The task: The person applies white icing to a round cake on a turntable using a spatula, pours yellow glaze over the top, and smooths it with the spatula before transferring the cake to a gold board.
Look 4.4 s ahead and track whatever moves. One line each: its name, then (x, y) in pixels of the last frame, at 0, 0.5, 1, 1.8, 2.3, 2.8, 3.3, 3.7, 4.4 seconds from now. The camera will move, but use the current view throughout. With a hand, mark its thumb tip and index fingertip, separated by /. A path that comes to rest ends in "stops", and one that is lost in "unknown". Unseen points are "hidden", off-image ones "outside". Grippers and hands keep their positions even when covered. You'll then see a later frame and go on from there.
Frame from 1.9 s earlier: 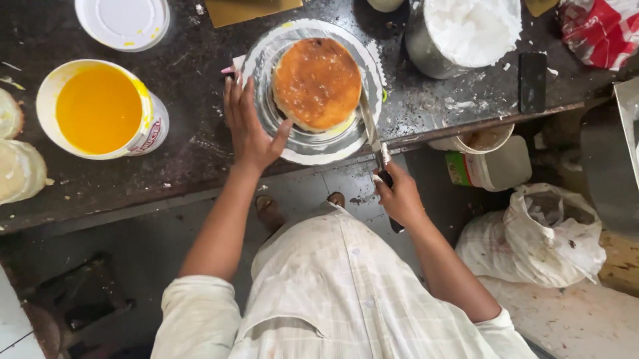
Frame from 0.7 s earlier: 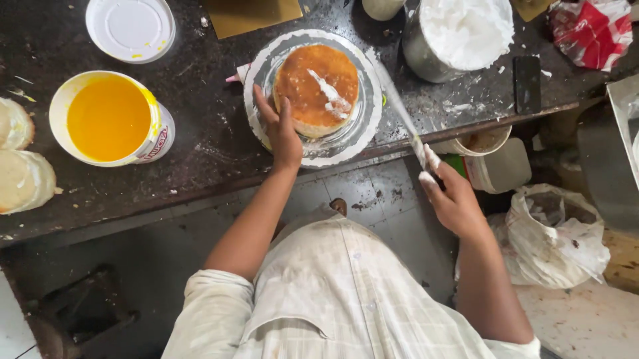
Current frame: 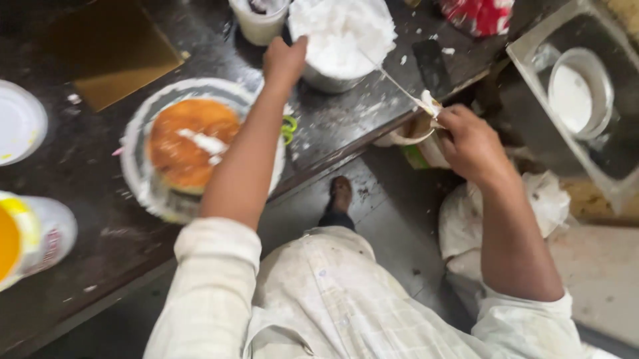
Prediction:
long metal spatula with black handle: (417, 102) (423, 66) (423, 101) (417, 53) (407, 108) (312, 115) (276, 151) (281, 161) (293, 127)
round metal cake turntable: (203, 152) (203, 152) (203, 152) (203, 152) (203, 152) (203, 152) (221, 157) stops
round sponge cake: (195, 144) (195, 144) (195, 144) (195, 144) (195, 144) (195, 144) (216, 150) stops
metal pot of white icing: (341, 42) (370, 42) (340, 44) (340, 54) (381, 51) (343, 55) stops
left hand: (305, 39)/(285, 43) (343, 20)/(345, 13) (292, 59)/(291, 64) (304, 72)/(293, 71) (349, 39)/(351, 23) (324, 151)/(315, 138) (217, 227)/(217, 225) (218, 229)/(212, 225) (216, 233)/(210, 228)
right hand: (439, 133)/(430, 113) (442, 68)/(431, 68) (438, 105)/(428, 114) (447, 75)/(442, 67) (424, 111)/(421, 113) (343, 134)/(336, 125) (307, 156)/(299, 149) (307, 155)/(303, 148) (319, 143)/(312, 136)

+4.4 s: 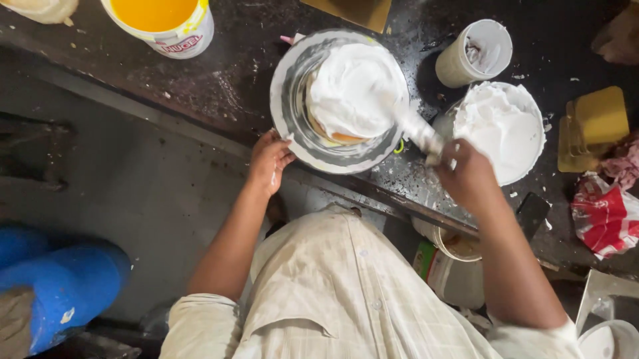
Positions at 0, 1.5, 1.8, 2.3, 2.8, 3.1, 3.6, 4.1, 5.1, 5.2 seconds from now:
long metal spatula with black handle: (424, 135) (409, 136) (414, 140) (401, 139) (398, 144) (397, 140) (394, 145) (392, 144) (401, 144) (399, 145)
left hand: (287, 141)/(287, 134) (272, 133)/(273, 129) (275, 51)/(264, 47) (310, 152)/(316, 154) (308, 164)/(308, 164) (310, 166)/(314, 166) (307, 172)/(314, 167) (272, 110)/(275, 106) (278, 144)/(265, 135) (264, 132)/(256, 125)
right hand: (427, 164)/(428, 154) (414, 166)/(414, 157) (417, 165)/(416, 155) (416, 171)/(417, 158) (409, 171)/(410, 158) (410, 171)/(414, 162) (406, 175)/(407, 162) (403, 165)/(405, 159) (410, 175)/(413, 163) (408, 175)/(412, 164)

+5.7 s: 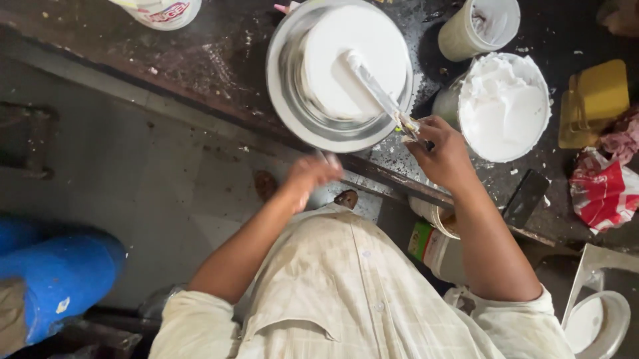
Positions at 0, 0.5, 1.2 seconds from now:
long metal spatula with black handle: (399, 117) (460, 140) (497, 203)
left hand: (334, 169)/(334, 166) (287, 125)/(291, 126) (419, 176)/(417, 170)
right hand: (409, 145)/(414, 136) (461, 167)/(458, 153) (496, 214)/(491, 204)

